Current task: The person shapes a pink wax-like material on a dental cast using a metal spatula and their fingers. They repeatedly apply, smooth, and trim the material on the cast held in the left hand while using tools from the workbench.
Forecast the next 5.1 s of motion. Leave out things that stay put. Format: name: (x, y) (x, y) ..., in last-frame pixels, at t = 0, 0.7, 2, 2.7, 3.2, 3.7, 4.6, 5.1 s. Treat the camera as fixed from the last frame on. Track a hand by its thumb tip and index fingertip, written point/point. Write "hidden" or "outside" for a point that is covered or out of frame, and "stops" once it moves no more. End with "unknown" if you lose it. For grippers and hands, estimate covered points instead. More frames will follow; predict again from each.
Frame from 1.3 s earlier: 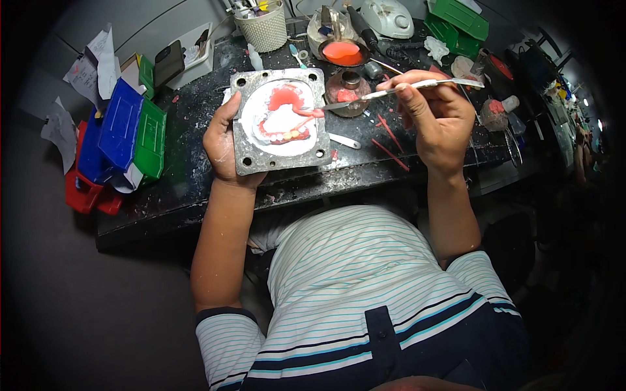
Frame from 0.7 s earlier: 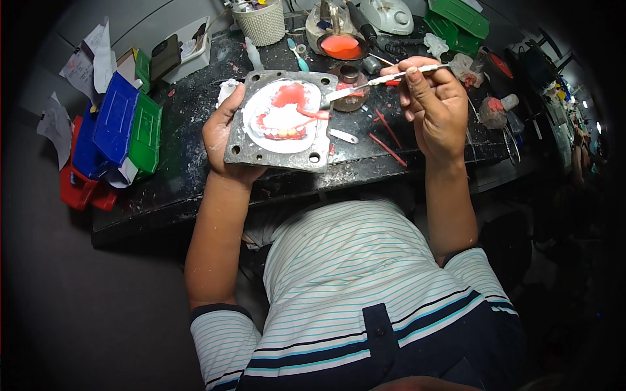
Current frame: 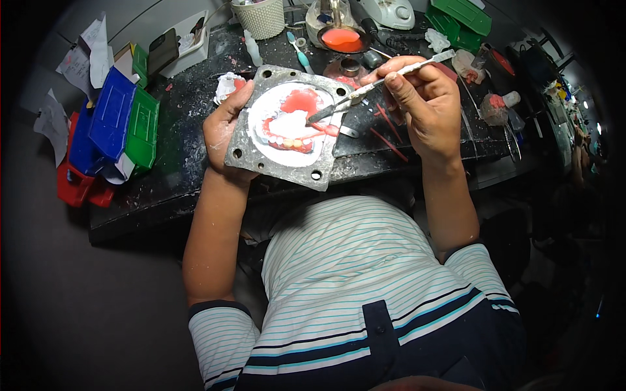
metal flask with dental cast: (288, 127) (288, 124) (289, 103) (289, 105) (292, 107) (290, 108) (244, 157) (244, 158)
metal wax spatula: (379, 84) (392, 87) (399, 91) (390, 98) (391, 101) (407, 94) (421, 97) (421, 97)
left hand: (237, 86)/(270, 74) (236, 85)/(267, 73) (231, 72)/(272, 68) (240, 70)/(282, 67) (238, 72)/(281, 69) (239, 75)/(280, 71) (227, 109)/(245, 103) (254, 122)/(263, 121)
right hand: (389, 76)/(379, 69) (399, 79)/(391, 71) (381, 91)/(375, 82) (375, 101)/(368, 91) (373, 104)/(366, 95) (373, 90)/(371, 83) (403, 147)/(410, 135) (401, 151)/(407, 144)

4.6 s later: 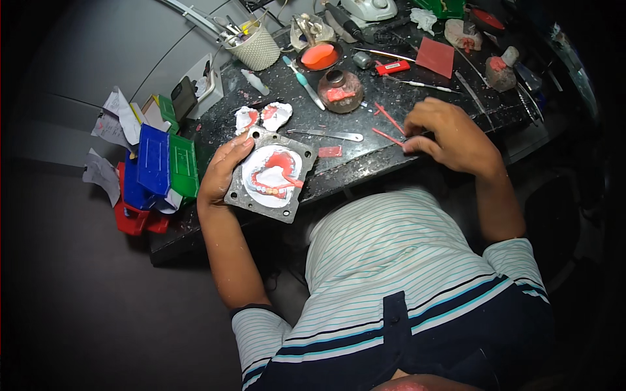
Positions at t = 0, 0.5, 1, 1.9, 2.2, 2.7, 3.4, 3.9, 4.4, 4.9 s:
thin pink wax rod: (390, 138) (389, 143) (382, 148) (375, 139) (322, 207) (314, 216) (315, 219) (273, 178) stops
left hand: (247, 140)/(263, 130) (271, 146)/(282, 142) (289, 158)/(296, 149) (289, 179)/(256, 157) (332, 209)/(320, 204) (327, 218)/(316, 214) (326, 220)/(320, 215) (263, 200)/(256, 194) (278, 212)/(256, 187) (287, 212)/(271, 187)
right hand: (412, 139)/(416, 125) (410, 143)/(414, 135) (409, 142)/(408, 135) (409, 129)/(389, 122) (363, 197)/(340, 192) (351, 205)/(331, 197) (357, 214)/(324, 208) (309, 149)/(292, 152) (292, 155)/(278, 156) (292, 159)/(280, 158)

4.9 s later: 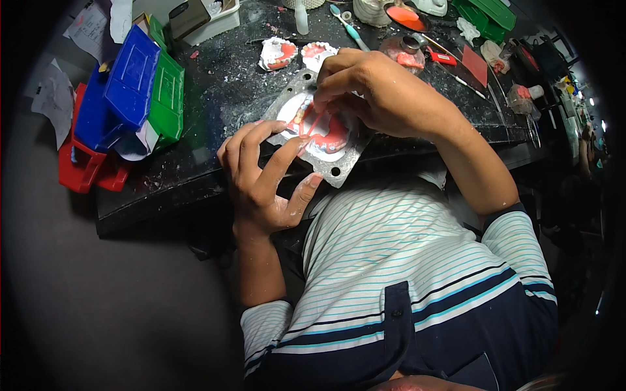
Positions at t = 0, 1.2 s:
thin pink wax rod: (316, 122) (310, 135)
left hand: (320, 174)/(302, 138) (336, 176)/(301, 142)
right hand: (338, 110)/(324, 104) (325, 119)/(322, 113)

